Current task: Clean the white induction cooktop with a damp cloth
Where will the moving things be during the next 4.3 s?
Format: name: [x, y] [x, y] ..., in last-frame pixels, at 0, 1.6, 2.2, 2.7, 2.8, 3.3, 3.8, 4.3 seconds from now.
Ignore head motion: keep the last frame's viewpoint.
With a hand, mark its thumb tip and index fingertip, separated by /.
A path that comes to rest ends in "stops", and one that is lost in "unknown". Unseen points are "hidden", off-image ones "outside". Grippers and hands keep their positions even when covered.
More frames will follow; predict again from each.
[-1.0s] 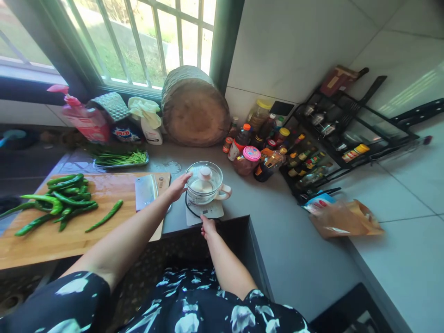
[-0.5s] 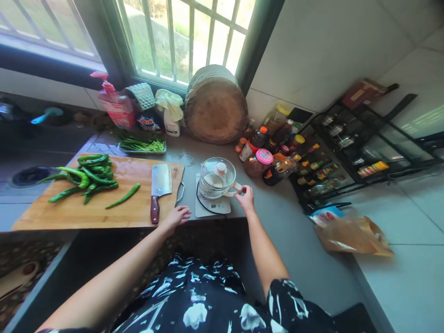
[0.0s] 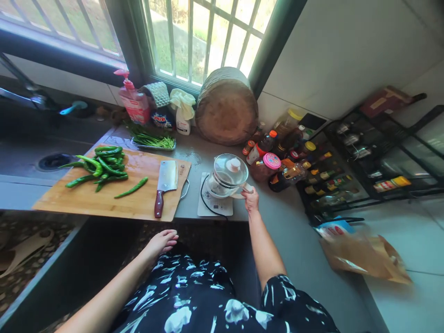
glass kettle: [228, 177] [274, 206] stops
black power cord with plug: [202, 194] [202, 194] [190, 192] stops
left hand: [180, 231]/[177, 232] [189, 238]/[186, 239] [196, 224]/[195, 223] [188, 221]/[186, 223] [190, 219]/[189, 219] [198, 216]/[196, 209] stops
right hand: [243, 191]/[247, 190] [255, 233]/[256, 231] [196, 228]/[193, 231] [232, 215]/[231, 212] [233, 211]/[233, 210] [228, 210]/[227, 209] stops

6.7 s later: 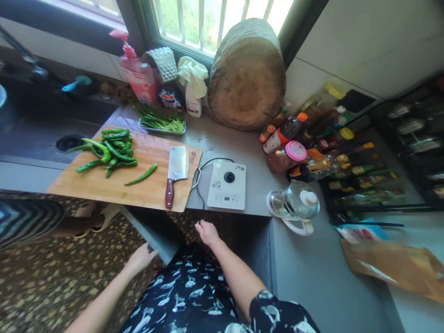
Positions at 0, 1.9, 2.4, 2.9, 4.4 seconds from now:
black power cord with plug: [197, 186] [199, 184] [198, 180] [193, 186] [211, 174]
gray cabinet door: [253, 252] [253, 252] [253, 252] [237, 246] hidden
left hand: [165, 246]/[162, 243] [204, 218]/[203, 219] [193, 215]/[193, 209] [193, 218]/[194, 211] [204, 214]/[203, 212]

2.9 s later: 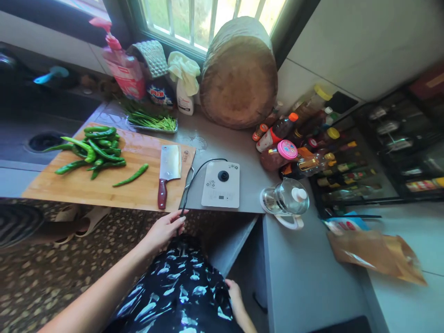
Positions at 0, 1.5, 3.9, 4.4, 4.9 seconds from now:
white induction cooktop: [221, 184] [221, 184] [221, 184] [226, 185] [240, 185]
black power cord with plug: [189, 188] [194, 182] [195, 181] [198, 176] [198, 176]
left hand: [189, 219]/[189, 211] [199, 214]/[198, 212] [199, 209]/[197, 203] unknown
right hand: [217, 284]/[217, 282] [214, 223]/[212, 224] [272, 221]/[271, 219] [240, 193]/[238, 191] [246, 193]/[254, 190]

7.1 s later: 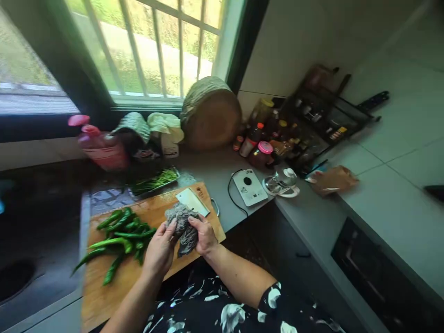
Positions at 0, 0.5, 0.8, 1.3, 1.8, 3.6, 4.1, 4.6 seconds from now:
black power cord with plug: [230, 192] [230, 192] [238, 192] [250, 190] [256, 191] [251, 204] [254, 195] [262, 198]
gray cloth: [183, 227] [265, 205] [270, 217] [269, 224] [269, 214] hidden [272, 197] [283, 209]
left hand: [177, 219]/[176, 217] [250, 211]/[247, 215] unknown
right hand: [189, 218]/[187, 214] [275, 195]/[270, 195] [281, 205]/[275, 204] [276, 225]/[270, 219] [275, 209]/[272, 204] unknown

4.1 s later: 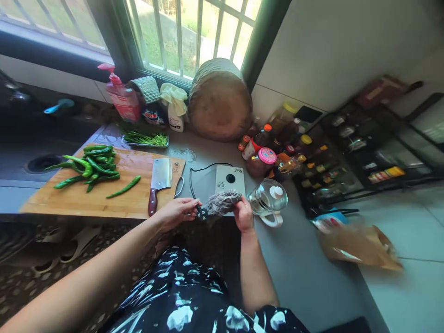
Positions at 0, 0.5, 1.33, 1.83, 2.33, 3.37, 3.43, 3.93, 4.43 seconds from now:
black power cord with plug: [191, 180] [195, 189] [192, 191] [197, 189] [194, 197] [196, 198] [198, 195] [202, 193] [192, 198]
gray cloth: [223, 202] [221, 220] [220, 226] [218, 227] [220, 212] [225, 218] [212, 225] [196, 221] [213, 169]
left hand: [200, 203]/[200, 206] [210, 209]/[207, 213] [209, 206]/[208, 209] [219, 208]/[214, 213] [214, 201]/[211, 204] [210, 218]/[203, 223] [210, 220]/[204, 223] [204, 234]/[199, 236] [169, 243]/[165, 246]
right hand: [233, 201]/[228, 198] [223, 221]/[224, 215] [233, 215]/[232, 208] [223, 224]/[223, 215] [221, 220]/[227, 207] [222, 214]/[219, 210] [215, 219]/[213, 217] [199, 216]/[201, 209] [215, 161]/[218, 159]

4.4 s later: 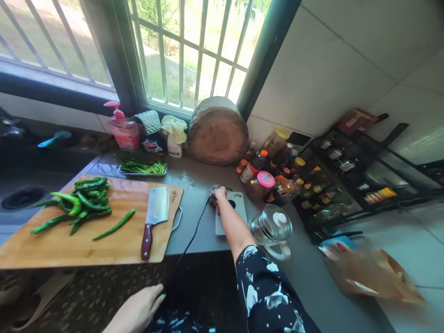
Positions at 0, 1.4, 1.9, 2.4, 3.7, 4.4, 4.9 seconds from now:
white induction cooktop: [230, 214] hidden hidden [214, 214] [219, 216] stops
black power cord with plug: [194, 233] [184, 212] stops
gray cloth: [214, 196] [222, 195] [198, 203] [227, 211] [211, 223] [215, 197] [214, 240]
right hand: [217, 187]/[218, 185] [211, 193]/[213, 191] [197, 203]/[194, 197] [222, 215]/[222, 208] [211, 229]/[213, 222] [210, 196]/[210, 194] [217, 249]/[210, 246]

